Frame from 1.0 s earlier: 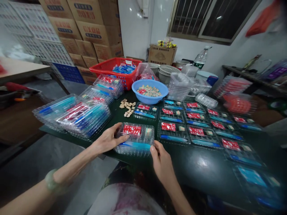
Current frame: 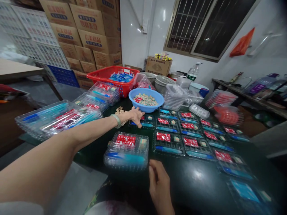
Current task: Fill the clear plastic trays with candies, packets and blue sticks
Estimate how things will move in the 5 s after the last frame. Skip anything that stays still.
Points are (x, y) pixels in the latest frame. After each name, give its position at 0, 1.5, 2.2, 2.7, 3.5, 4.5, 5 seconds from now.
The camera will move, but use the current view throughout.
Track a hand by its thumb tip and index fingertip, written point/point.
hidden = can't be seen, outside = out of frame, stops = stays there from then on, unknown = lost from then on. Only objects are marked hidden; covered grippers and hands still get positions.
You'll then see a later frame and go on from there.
stack of filled clear trays: (127, 152) (131, 155) (129, 155) (124, 139) (93, 96) (94, 103) (91, 100)
right hand: (153, 169)/(149, 164) (148, 151)/(147, 151) (148, 158)/(147, 154) (140, 143)/(141, 135) (101, 89)/(100, 95) (99, 100)/(103, 101) (107, 105)/(110, 105)

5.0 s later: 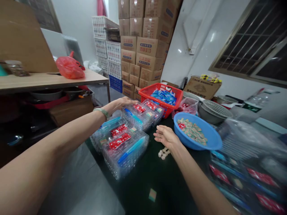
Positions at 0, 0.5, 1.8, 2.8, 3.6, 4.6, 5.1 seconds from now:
filled clear trays with red packet on top: outside outside (191, 199) (215, 199) outside (174, 178) (197, 172)
clear tray with blue packet: (226, 161) (226, 161) (226, 161) (226, 161) (226, 161) (226, 159) (209, 205)
right hand: (157, 127)/(159, 127) (187, 197)/(180, 186) outside/(234, 197) outside unknown

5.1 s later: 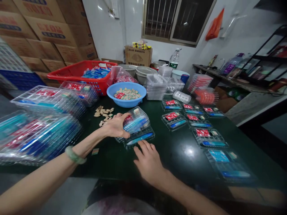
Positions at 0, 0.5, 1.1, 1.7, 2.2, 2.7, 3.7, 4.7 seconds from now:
filled clear trays with red packet on top: (132, 123) (139, 131) (136, 142) (129, 148) (150, 134) (149, 119) (154, 119) (158, 128)
clear tray with red packet: (174, 120) (174, 120) (166, 131) (165, 134) (165, 134) (165, 134) (154, 141) (161, 146)
left hand: (130, 135)/(131, 115) (144, 144)/(139, 123) (136, 158)/(137, 132) (119, 147)/(115, 139) (140, 133)/(135, 125) unknown
right hand: (137, 157)/(135, 147) (163, 127)/(163, 121) (161, 138)/(159, 132) (147, 143)/(147, 134) (171, 128)/(169, 121) (176, 116)/(171, 112) (161, 136)/(156, 130) (186, 122)/(174, 123)

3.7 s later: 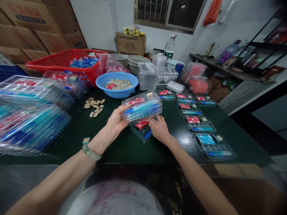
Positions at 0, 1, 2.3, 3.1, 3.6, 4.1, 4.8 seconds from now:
filled clear trays with red packet on top: (142, 107) (147, 116) (145, 124) (139, 132) (137, 138) (141, 146) (138, 143)
clear tray with red packet: (143, 128) (149, 132) hidden hidden hidden hidden hidden
left hand: (131, 105)/(135, 102) (139, 113)/(133, 109) (137, 124)/(130, 118) (129, 129)/(124, 121) (129, 141)/(118, 129) (129, 141)/(127, 135) (124, 133)/(121, 128)
right hand: (151, 124)/(147, 118) (173, 109)/(163, 111) (165, 115)/(159, 117) unknown

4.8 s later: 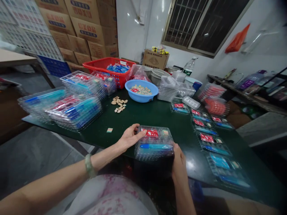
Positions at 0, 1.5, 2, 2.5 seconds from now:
filled clear trays with red packet on top: (154, 143) (122, 156) (115, 148) (115, 111)
left hand: (146, 130)/(141, 126) (114, 147)/(119, 148) (106, 141)/(112, 140) (103, 98)/(109, 100)
right hand: (176, 145)/(169, 141) (142, 154)/(142, 147) unknown

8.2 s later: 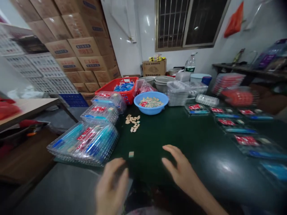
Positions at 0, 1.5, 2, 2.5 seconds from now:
clear tray with blue packet: (274, 173) (274, 173) (214, 163) (173, 153)
right hand: (166, 159)/(164, 148) outside (263, 176)/(256, 169) outside

